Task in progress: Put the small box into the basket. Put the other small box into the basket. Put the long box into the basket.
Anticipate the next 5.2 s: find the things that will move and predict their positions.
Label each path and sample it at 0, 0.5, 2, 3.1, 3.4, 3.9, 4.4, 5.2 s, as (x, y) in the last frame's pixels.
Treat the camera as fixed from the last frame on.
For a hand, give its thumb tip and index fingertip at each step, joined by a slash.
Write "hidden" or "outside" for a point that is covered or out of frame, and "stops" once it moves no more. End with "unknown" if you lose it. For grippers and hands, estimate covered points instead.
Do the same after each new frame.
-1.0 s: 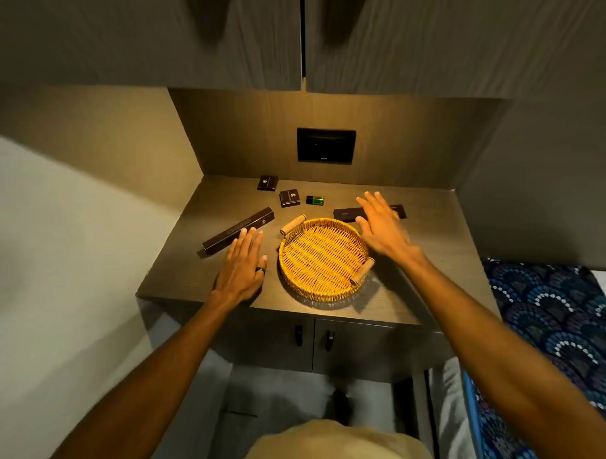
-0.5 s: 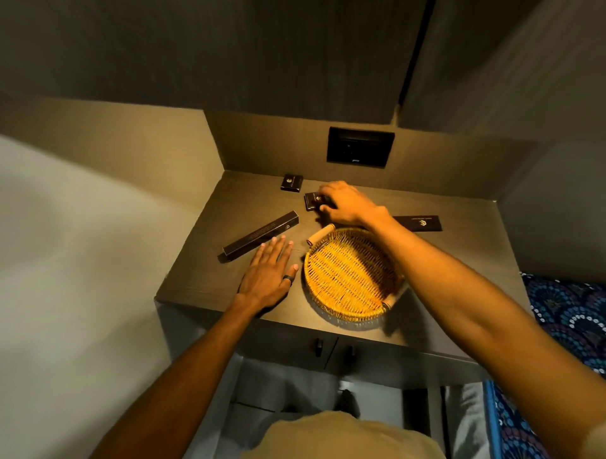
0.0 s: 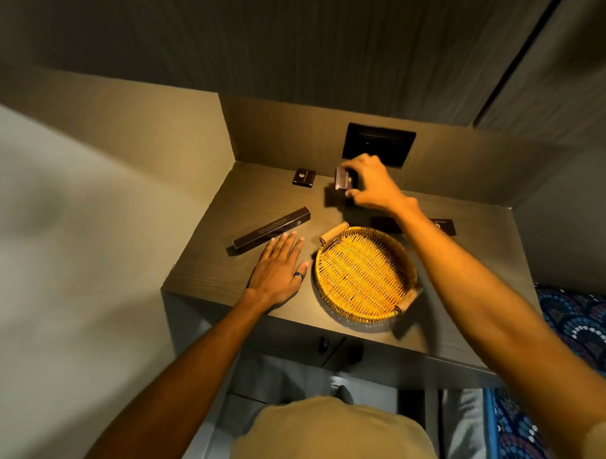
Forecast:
small dark brown box: (344, 179) (345, 279) stops
small dark brown box: (304, 178) (304, 178) (308, 186) (362, 265) stops
long flat brown box: (413, 226) (413, 226) (413, 226) (413, 226) (413, 226) (407, 221) (393, 278) (389, 280)
right hand: (349, 196)/(345, 167) (364, 289)/(334, 267) (312, 196)/(312, 179) (372, 276)/(347, 254) (384, 250)/(365, 218) (437, 230)/(421, 208) (433, 267)/(397, 251) (372, 238)/(350, 214)

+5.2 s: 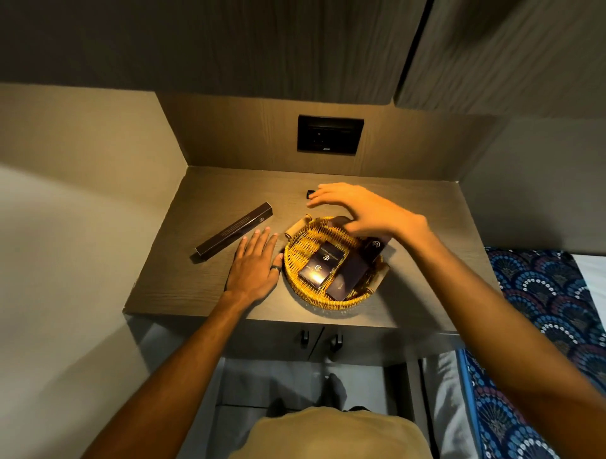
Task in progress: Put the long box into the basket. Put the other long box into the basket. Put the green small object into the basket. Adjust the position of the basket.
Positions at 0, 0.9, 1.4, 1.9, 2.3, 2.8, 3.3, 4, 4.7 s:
small dark brown box: (315, 272) (315, 272) (315, 272) (315, 272) (315, 272) (315, 272) (315, 272) (315, 272) (327, 275)
long flat brown box: (357, 267) (357, 267) (357, 267) (357, 267) (357, 267) (357, 267) (357, 267) (357, 267) (360, 252)
long narrow brown box: (234, 231) (320, 173) (325, 225) (314, 239) stops
small green bottle with black cap: (312, 194) (312, 194) (312, 194) (312, 194) (312, 194) (310, 168) (350, 228) (344, 236) (337, 232)
left hand: (278, 255)/(274, 232) (279, 257)/(276, 233) (279, 255)/(274, 231) (278, 256)/(274, 232) (278, 255)/(274, 232) (278, 254)/(273, 231) (279, 257)/(274, 233) (273, 248)/(272, 228) (296, 249)/(299, 210)
right hand: (335, 227)/(311, 206) (353, 166)/(348, 154) (347, 204)/(347, 208) (329, 202)/(334, 213) (321, 184)/(326, 173) (309, 178)/(306, 166) (350, 234)/(340, 221) (355, 227)/(349, 208) (371, 264)/(381, 232)

